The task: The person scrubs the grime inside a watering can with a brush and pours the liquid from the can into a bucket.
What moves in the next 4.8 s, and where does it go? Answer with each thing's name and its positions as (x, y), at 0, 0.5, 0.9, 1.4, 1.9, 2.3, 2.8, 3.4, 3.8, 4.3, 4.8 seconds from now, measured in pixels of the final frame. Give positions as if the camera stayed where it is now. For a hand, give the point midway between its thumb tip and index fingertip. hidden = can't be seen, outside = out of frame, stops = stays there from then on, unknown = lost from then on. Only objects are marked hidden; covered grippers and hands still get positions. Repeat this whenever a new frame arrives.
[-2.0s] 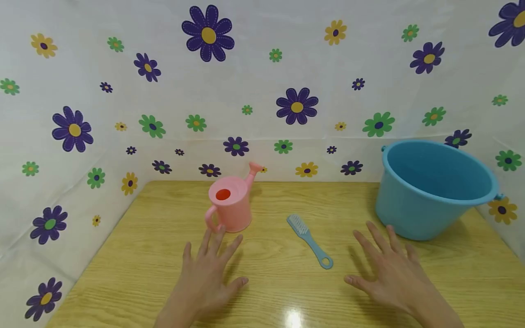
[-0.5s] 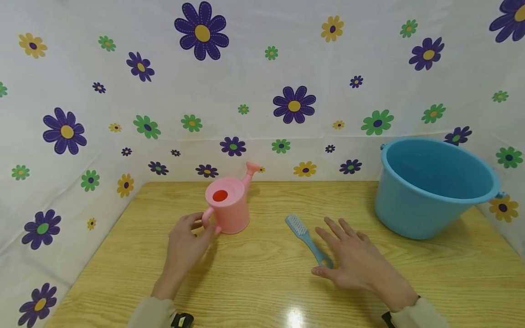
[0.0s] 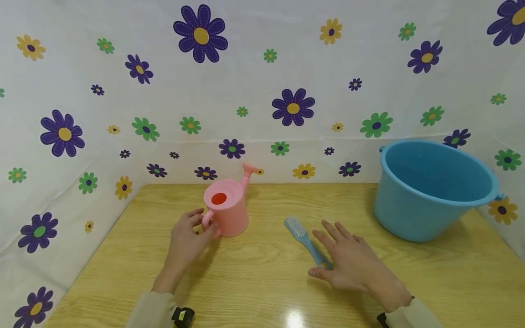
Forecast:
pink watering can: (228, 210) (227, 209) (226, 210) (226, 209) (230, 210) (229, 210) (232, 211) (233, 210) (237, 209) (243, 210) (249, 212)
blue scrub brush: (308, 242) (308, 242) (308, 242) (308, 243) (310, 242) (311, 246) (317, 235) (320, 220) (316, 208) (299, 208) (290, 211)
left hand: (210, 218) (218, 213) (212, 206) (213, 207) (216, 207) (216, 208) (217, 210) (224, 224) (227, 227) (233, 229) (237, 231)
right hand: (300, 244) (300, 247) (302, 251) (306, 256) (312, 254) (317, 253) (317, 243) (322, 227) (322, 216) (306, 212) (298, 212)

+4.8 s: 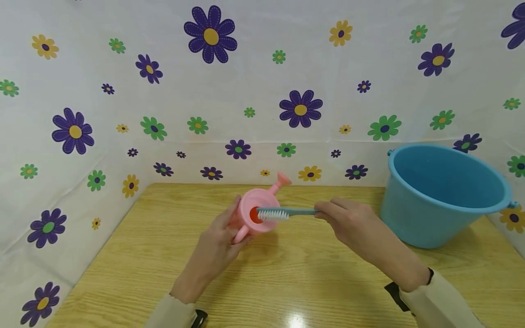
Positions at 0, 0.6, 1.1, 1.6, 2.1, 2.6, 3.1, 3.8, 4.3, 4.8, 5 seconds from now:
blue scrub brush: (296, 212) (286, 209) (282, 209) (278, 211) (277, 211) (274, 212) (271, 214) (270, 218) (276, 220) stops
right hand: (304, 214) (297, 204) (291, 203) (278, 207) (275, 206) (271, 207) (263, 213) (261, 218) (268, 218) stops

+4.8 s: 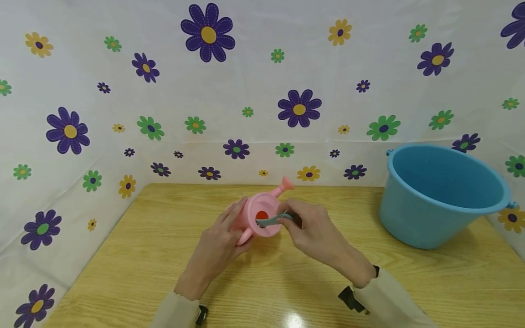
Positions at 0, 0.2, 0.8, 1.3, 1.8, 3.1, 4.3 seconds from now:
right hand: (269, 217) (268, 216) (261, 219) (261, 219) (268, 217) (267, 221) (264, 228)

